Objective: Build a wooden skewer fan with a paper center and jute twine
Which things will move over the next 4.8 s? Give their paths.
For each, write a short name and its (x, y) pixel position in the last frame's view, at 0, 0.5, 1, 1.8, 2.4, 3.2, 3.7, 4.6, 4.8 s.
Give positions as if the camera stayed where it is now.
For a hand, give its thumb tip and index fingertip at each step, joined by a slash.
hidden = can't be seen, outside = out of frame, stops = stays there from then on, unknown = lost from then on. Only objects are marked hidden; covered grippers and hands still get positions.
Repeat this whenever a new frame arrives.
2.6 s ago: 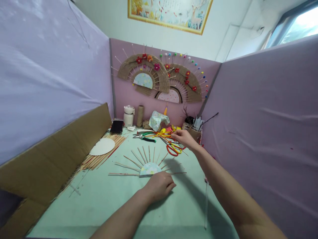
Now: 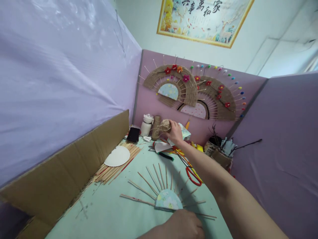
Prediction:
jute twine ball: (165, 127) (170, 109) (156, 156) (156, 161) (148, 157) (134, 152) (121, 150) (126, 150) (132, 148)
crumpled light blue patterned paper: (183, 133) (174, 138) (179, 134) (179, 134) (179, 134) (179, 134) (179, 134) (175, 137) (179, 137)
left hand: outside/(197, 238) (203, 233)/(195, 232) (145, 149)/(155, 150) (152, 156)/(153, 154) (146, 154)/(141, 152) (127, 150)/(135, 146) (112, 150)/(117, 144) (117, 149)/(124, 144) (123, 147)/(129, 143)
right hand: (166, 131)/(168, 120) (168, 116)/(176, 103) (160, 164)/(156, 144) unknown

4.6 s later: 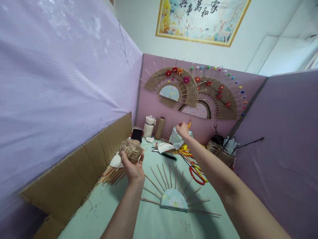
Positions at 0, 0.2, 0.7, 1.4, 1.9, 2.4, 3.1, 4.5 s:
jute twine ball: (131, 151) (136, 149) (150, 154) (172, 161) (158, 151) (154, 153) (146, 151) (147, 153)
right hand: (174, 124)/(175, 122) (174, 131)/(173, 130) (172, 154)/(174, 150) (189, 142)/(190, 145) (204, 139)/(207, 142) (245, 146)/(249, 149) (306, 166)/(313, 170) (276, 153)/(270, 161)

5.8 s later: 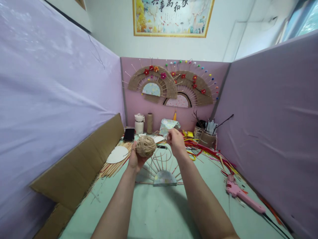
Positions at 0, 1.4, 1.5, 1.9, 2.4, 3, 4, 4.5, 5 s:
jute twine ball: (146, 147) (127, 147) (127, 145) (127, 143) (139, 150) (137, 148) (134, 147) (135, 149) (150, 138)
left hand: (137, 140)/(145, 139) (125, 146)/(136, 142) (126, 144)/(138, 141) (129, 143)/(140, 139) (136, 143)/(147, 146) (133, 142)/(146, 143) (128, 141)/(137, 142) (133, 143)/(131, 143) (133, 143)/(127, 142)
right hand: (168, 131)/(170, 135) (204, 124)/(207, 127) (181, 127)/(184, 127) (144, 151)/(148, 152) (178, 123)/(179, 127) (160, 125)/(158, 126) (260, 104)/(255, 113) unknown

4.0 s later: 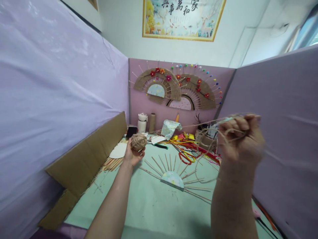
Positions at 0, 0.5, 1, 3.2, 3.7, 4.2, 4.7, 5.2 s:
jute twine ball: (139, 142) (137, 145) (149, 136) stops
left hand: (131, 139)/(140, 140) (136, 140)/(133, 141) (135, 141)/(130, 139) unknown

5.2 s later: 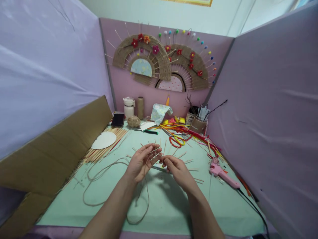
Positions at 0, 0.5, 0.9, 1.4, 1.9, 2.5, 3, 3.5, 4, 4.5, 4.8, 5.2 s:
left hand: (154, 147)/(155, 145) (147, 147)/(146, 150) (144, 146)/(141, 157) (150, 148)/(149, 152) (164, 173)/(166, 175) (153, 150)/(155, 149) (157, 156)/(159, 157) (161, 153)/(160, 156) (167, 159)/(165, 164) (158, 153)/(157, 155) (153, 152)/(153, 151) (150, 152)/(151, 153)
right hand: (164, 158)/(160, 161) (174, 151)/(173, 154) (187, 149)/(186, 151) (192, 149)/(192, 153) (200, 151)/(200, 159) (169, 157)/(166, 158) (181, 150)/(180, 152) (164, 160)/(163, 160) (167, 158)/(169, 160) (179, 151)/(180, 153) (176, 152)/(177, 152) (177, 153)/(179, 154)

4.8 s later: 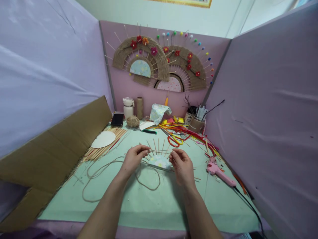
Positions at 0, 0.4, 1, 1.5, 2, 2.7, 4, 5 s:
left hand: (150, 151)/(150, 150) (147, 150)/(148, 151) (148, 151)/(149, 152) (148, 151)/(148, 152) (148, 164)/(148, 167) (107, 168)/(113, 154) (160, 170)/(160, 175) (147, 163)/(149, 167)
right hand: (172, 150)/(174, 150) (173, 151)/(175, 152) (172, 152)/(174, 154) (173, 158)/(170, 156) (176, 174)/(171, 173) (166, 175)/(162, 176) (164, 176)/(161, 169) (171, 172)/(168, 174)

